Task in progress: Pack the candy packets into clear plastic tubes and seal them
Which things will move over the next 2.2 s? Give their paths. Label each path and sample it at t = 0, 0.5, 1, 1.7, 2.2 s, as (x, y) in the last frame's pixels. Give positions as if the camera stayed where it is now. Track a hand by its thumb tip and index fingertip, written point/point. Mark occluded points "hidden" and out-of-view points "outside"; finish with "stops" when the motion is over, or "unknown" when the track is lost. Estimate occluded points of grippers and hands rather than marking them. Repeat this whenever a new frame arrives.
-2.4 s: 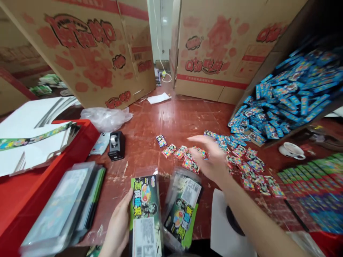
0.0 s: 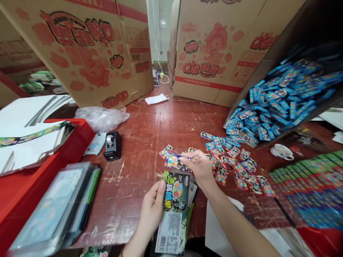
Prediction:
green printed clear plastic pouch: (173, 210) (183, 230) (185, 227) (182, 207) (181, 196)
purple candy packet: (175, 161) (190, 181) (185, 180) hidden hidden
blue candy packet: hidden hidden hidden (220, 138) (219, 156)
left hand: (164, 184)/(171, 182) (177, 203)/(182, 197) (181, 202)/(181, 195) unknown
right hand: (183, 158)/(188, 155) (194, 176)/(192, 173) (190, 178)/(193, 175) (210, 140)/(212, 140) (225, 152)/(217, 159)

